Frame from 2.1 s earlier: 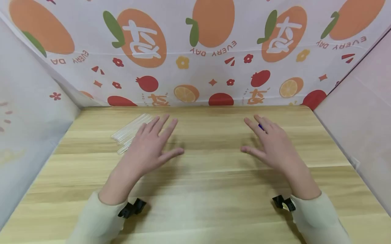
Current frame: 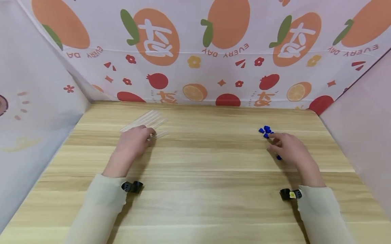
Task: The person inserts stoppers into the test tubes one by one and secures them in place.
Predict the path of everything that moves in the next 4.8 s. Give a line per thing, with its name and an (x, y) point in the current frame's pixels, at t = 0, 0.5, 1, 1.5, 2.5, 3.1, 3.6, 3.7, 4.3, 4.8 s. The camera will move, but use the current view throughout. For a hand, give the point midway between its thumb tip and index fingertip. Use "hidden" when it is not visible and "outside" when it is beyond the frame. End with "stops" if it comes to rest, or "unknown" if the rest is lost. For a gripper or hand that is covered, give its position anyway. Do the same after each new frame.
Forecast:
clear test tube: (153, 139) (155, 142) (160, 142) (173, 151) (197, 159) (202, 164) (205, 167) stops
blue stopper: (279, 157) (277, 161) (271, 150) (265, 140) (245, 128) (228, 135) (223, 140) (223, 140) (220, 142) (218, 148)
left hand: (142, 138) (145, 140) (150, 141) (168, 145) (190, 152) (196, 157) (200, 160) (200, 161) stops
right hand: (259, 143) (265, 160) (255, 146) (253, 133) (232, 123) (216, 131) (211, 134) (211, 135) (208, 137) (206, 140)

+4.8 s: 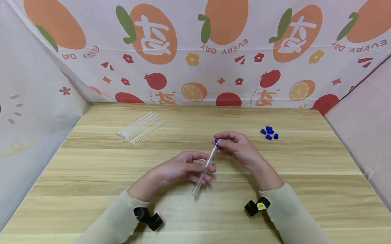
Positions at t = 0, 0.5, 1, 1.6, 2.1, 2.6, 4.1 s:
clear test tube: (205, 169) (206, 163) (206, 162) (206, 165) (205, 164) (205, 165) (208, 160)
blue stopper: (217, 141) (219, 136) (219, 134) (218, 138) (217, 137) (217, 138) (220, 133)
right hand: (206, 139) (210, 132) (209, 132) (209, 137) (208, 137) (209, 141) (211, 131)

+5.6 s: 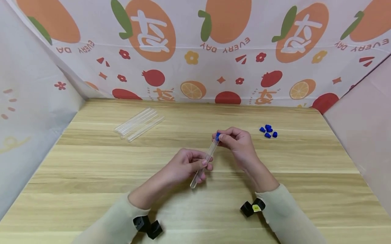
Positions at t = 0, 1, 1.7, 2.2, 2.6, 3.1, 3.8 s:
clear test tube: (204, 162) (205, 162) (192, 153) (194, 154) (194, 156) (193, 158) (190, 157)
blue stopper: (218, 136) (217, 137) (197, 126) (197, 129) (197, 131) (195, 134) (192, 135)
left hand: (200, 163) (201, 162) (184, 149) (184, 151) (183, 151) (181, 150) (179, 148)
right hand: (208, 135) (206, 135) (194, 143) (188, 151) (188, 151) (188, 151) (191, 149)

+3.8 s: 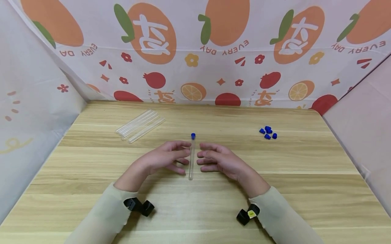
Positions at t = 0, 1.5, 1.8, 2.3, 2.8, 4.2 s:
clear test tube: (147, 131) (147, 131) (148, 130) (149, 131) (154, 133) (203, 148)
blue stopper: (267, 136) (267, 136) (267, 136) (268, 135) (263, 132) (233, 128)
left hand: (179, 149) (132, 131) (131, 133) (133, 135) (141, 133) (189, 154)
right hand: (191, 150) (259, 125) (263, 130) (259, 136) (255, 133) (223, 124)

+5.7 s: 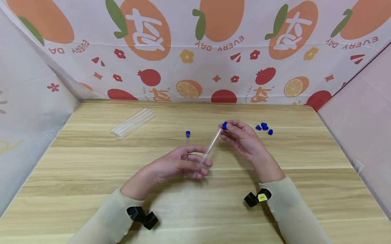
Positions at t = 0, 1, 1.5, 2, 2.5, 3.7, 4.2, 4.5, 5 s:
clear test tube: (208, 152) (207, 154) (205, 155) (202, 157) (203, 155) (201, 156) (200, 157) (199, 160) (198, 163)
blue stopper: (224, 125) (220, 128) (218, 130) (218, 131) (218, 130) (217, 132) (215, 133) (215, 135) (214, 138)
right hand: (216, 123) (212, 127) (209, 128) (209, 130) (208, 128) (209, 131) (208, 135) (208, 137) (207, 140)

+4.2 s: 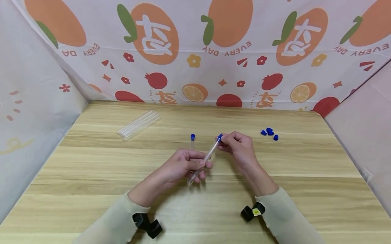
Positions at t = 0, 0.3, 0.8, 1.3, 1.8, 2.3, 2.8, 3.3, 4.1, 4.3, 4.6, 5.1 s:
clear test tube: (204, 161) (203, 164) (202, 167) (208, 161) (208, 162) (207, 164) (210, 165) (210, 164) (212, 169) (213, 169) (212, 164) (217, 163)
blue stopper: (220, 138) (220, 140) (219, 142) (221, 134) (222, 135) (219, 138) (219, 138) (220, 136) (217, 139) (216, 139) (211, 136) (212, 139)
left hand: (198, 161) (199, 163) (199, 165) (205, 160) (204, 161) (203, 162) (206, 165) (206, 165) (206, 164) (205, 162) (202, 159) (202, 156)
right hand: (213, 139) (212, 142) (211, 144) (213, 133) (213, 130) (210, 134) (209, 134) (212, 133) (208, 136) (210, 136) (207, 144) (207, 151)

